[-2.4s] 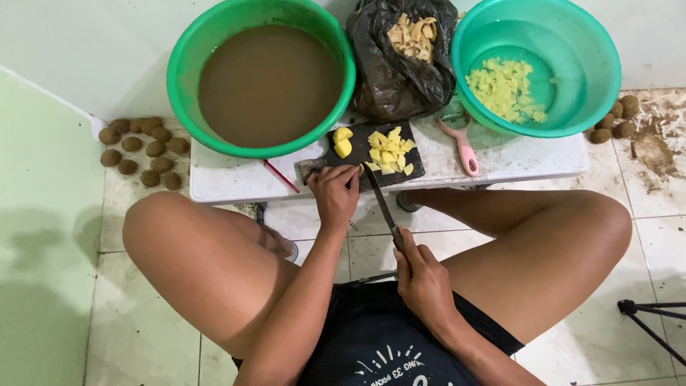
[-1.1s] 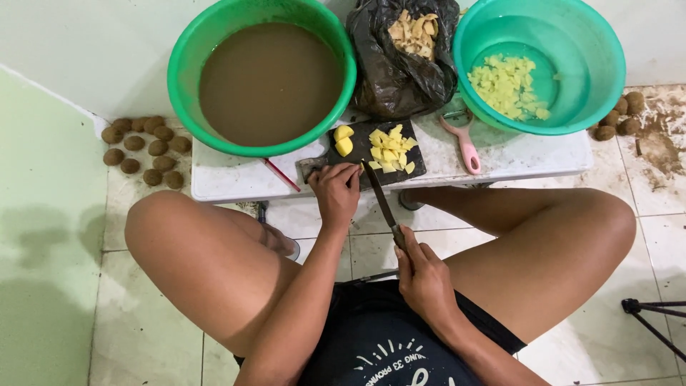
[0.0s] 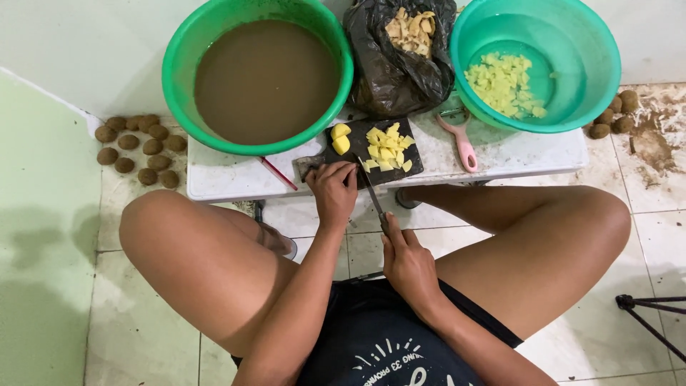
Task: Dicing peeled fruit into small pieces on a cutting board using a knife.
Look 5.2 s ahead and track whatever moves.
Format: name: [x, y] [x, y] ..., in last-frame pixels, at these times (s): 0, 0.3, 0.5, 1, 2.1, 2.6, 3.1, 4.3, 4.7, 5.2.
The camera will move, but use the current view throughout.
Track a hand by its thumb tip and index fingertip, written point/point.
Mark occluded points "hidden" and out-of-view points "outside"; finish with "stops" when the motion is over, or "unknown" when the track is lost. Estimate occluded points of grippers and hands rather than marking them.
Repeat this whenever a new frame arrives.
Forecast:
kitchen knife with dark handle: [377, 204] [382, 209] [390, 211] [400, 202] [395, 206] stops
small peeled yellow potato end piece: [354, 167] [358, 164] [361, 164] [369, 164] hidden hidden hidden hidden hidden hidden
left hand: [354, 167]/[356, 165] [355, 168]/[356, 167] [356, 168]/[356, 169] [363, 170]/[366, 155] [346, 165]/[343, 169] [350, 155]/[334, 145] [355, 157]/[343, 143] [347, 160]/[338, 144] [347, 161]/[345, 148] [344, 159]/[347, 148]
right hand: [385, 238]/[387, 212] [392, 249]/[394, 222] [399, 248]/[402, 222] [410, 239]/[411, 215] [406, 236]/[409, 212] [403, 240]/[406, 215] stops

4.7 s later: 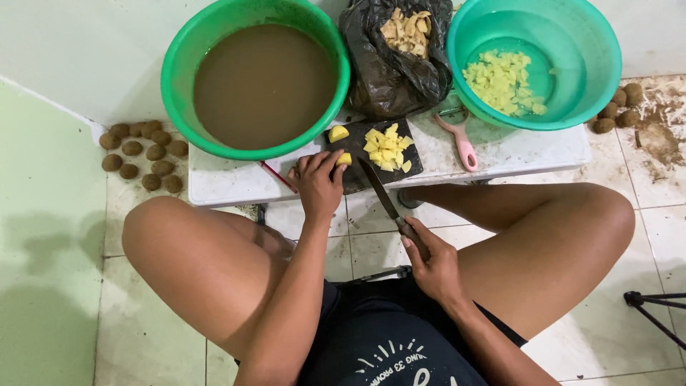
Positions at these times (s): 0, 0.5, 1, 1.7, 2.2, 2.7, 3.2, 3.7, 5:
kitchen knife with dark handle: [390, 207] [389, 207] [383, 205] [381, 204] [378, 202] [375, 198] [379, 201] [383, 204] [373, 201]
left hand: [345, 163]/[343, 150] [342, 161]/[345, 150] [348, 164]/[350, 158] stops
right hand: [406, 241]/[408, 219] [402, 241]/[405, 218] [395, 239]/[397, 212] [393, 239]/[394, 212] [389, 236]/[390, 210] [382, 229]/[382, 203] [390, 235]/[390, 209] [396, 238]/[398, 211] [383, 234]/[385, 206]

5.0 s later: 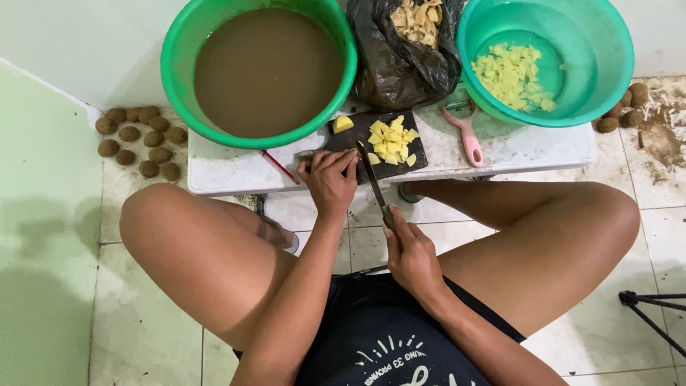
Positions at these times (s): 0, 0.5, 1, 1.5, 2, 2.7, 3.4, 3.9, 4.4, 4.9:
right hand: [388, 229]/[391, 201] [385, 227]/[388, 200] [398, 237]/[402, 211] [390, 232]/[394, 204] [385, 227]/[387, 199] [397, 240]/[401, 214] [387, 237]/[390, 209] [382, 228]/[385, 201] [396, 235]/[399, 209] [393, 235]/[395, 210]

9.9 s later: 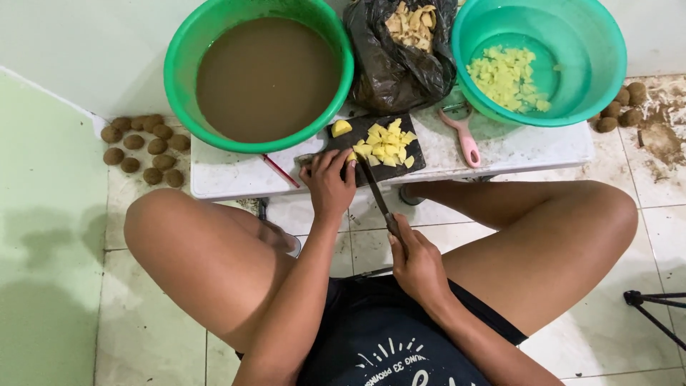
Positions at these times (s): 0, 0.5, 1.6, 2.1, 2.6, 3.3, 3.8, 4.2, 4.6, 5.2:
kitchen knife with dark handle: [382, 203] [380, 202] [371, 195] [388, 201] [412, 201] [382, 199] [372, 200] [369, 198] [370, 199] [375, 205]
left hand: [353, 160]/[351, 150] [350, 158]/[352, 150] [350, 158]/[351, 152] [351, 160]/[350, 149] [385, 165]/[382, 161] [348, 165]/[346, 156] stops
right hand: [392, 237]/[398, 211] [391, 237]/[393, 209] [379, 228]/[382, 202] [398, 235]/[402, 211] [427, 234]/[420, 214] [394, 239]/[396, 209] [384, 237]/[382, 207] [379, 235]/[378, 205] [380, 236]/[380, 208] [387, 247]/[387, 216]

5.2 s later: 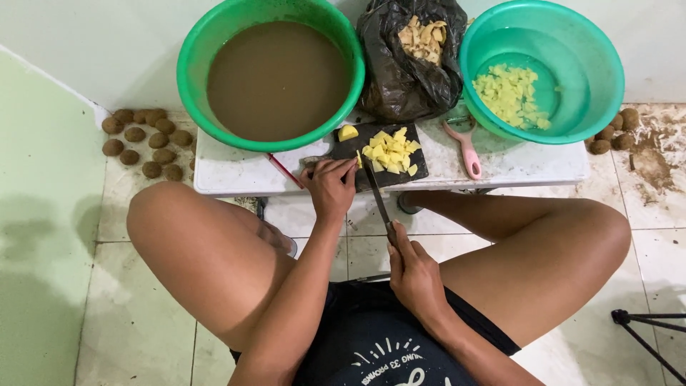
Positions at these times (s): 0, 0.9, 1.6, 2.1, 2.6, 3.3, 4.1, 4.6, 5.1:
right hand: [393, 251]/[395, 220] [386, 248]/[389, 219] [379, 237]/[381, 209] [391, 243]/[393, 214] [395, 244]/[398, 215] [385, 239]/[384, 213] [397, 245]/[398, 216] [392, 244]/[392, 216] [382, 232]/[384, 207]

